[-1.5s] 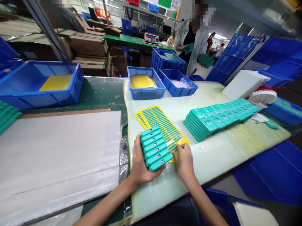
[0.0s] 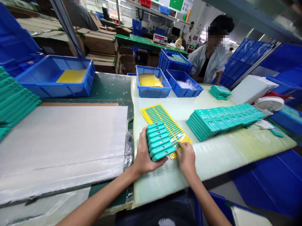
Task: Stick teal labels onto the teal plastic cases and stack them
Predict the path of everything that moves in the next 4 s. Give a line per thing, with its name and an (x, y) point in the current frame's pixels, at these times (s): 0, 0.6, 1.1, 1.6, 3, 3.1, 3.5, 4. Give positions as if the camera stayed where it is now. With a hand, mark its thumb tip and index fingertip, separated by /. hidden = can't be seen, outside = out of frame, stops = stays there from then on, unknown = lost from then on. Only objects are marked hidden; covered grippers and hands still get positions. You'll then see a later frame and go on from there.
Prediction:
teal label strip: hidden hidden (182, 143) (187, 179) (183, 136) (168, 145) (161, 147) (160, 146)
right hand: (178, 148)/(176, 143) (175, 147)/(178, 146) (185, 139)/(188, 140) (170, 147)/(173, 149) (184, 134)/(185, 133) (172, 142)/(172, 140) (166, 145)/(163, 145) (165, 145)/(162, 145)

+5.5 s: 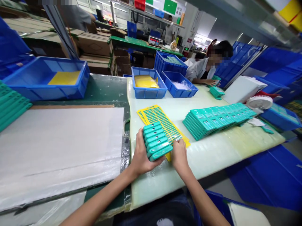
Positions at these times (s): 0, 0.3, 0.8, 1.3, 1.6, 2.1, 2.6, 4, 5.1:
teal label strip: hidden hidden (176, 144) (173, 160) (171, 161) (173, 158) hidden hidden hidden
right hand: (175, 146)/(170, 145) (175, 146)/(170, 145) (179, 136)/(178, 140) (161, 136)/(165, 141) (159, 137)/(163, 143) (163, 136)/(166, 146) (158, 134)/(159, 129) (160, 127)/(160, 125) (182, 136)/(179, 136)

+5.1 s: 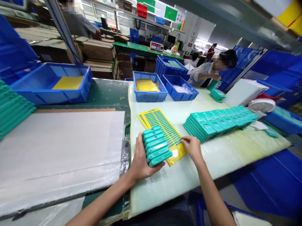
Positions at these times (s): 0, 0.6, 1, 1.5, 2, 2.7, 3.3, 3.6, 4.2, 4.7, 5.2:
teal label strip: hidden hidden hidden (178, 138) (172, 157) (168, 157) (168, 158) (167, 158) (162, 140) (159, 127) (149, 133)
right hand: (183, 141)/(180, 140) (178, 143)/(180, 140) (179, 142)/(180, 141) (182, 135)/(184, 138) (156, 133)/(160, 136) (156, 132)/(159, 137) (157, 133)/(160, 138) (155, 134)/(158, 139) (163, 132)/(164, 133) (164, 124)/(164, 125) (153, 131)/(153, 132)

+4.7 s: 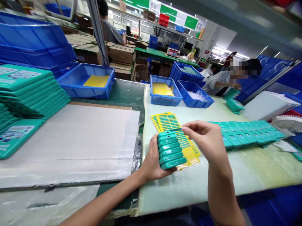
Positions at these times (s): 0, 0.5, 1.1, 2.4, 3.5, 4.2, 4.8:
teal label strip: (176, 129) (166, 134) hidden hidden hidden hidden hidden
right hand: (182, 127)/(182, 128) (171, 133)/(169, 133) (171, 128)/(174, 120) (182, 153)/(179, 148) (170, 130)/(173, 124) (168, 131)/(170, 125) (169, 126)/(176, 130)

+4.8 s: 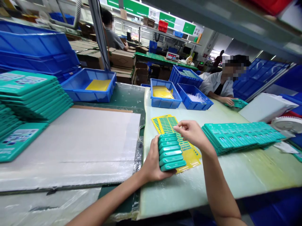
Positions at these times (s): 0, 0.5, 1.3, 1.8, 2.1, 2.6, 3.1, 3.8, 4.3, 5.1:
right hand: (170, 127)/(176, 131) (161, 133)/(161, 135) (169, 132)/(170, 134) (175, 130)/(176, 133) (175, 130)/(177, 135) (181, 127)/(182, 131) (179, 128)/(179, 132) (169, 142)/(169, 145) (169, 144)/(170, 151) (186, 134)/(186, 139)

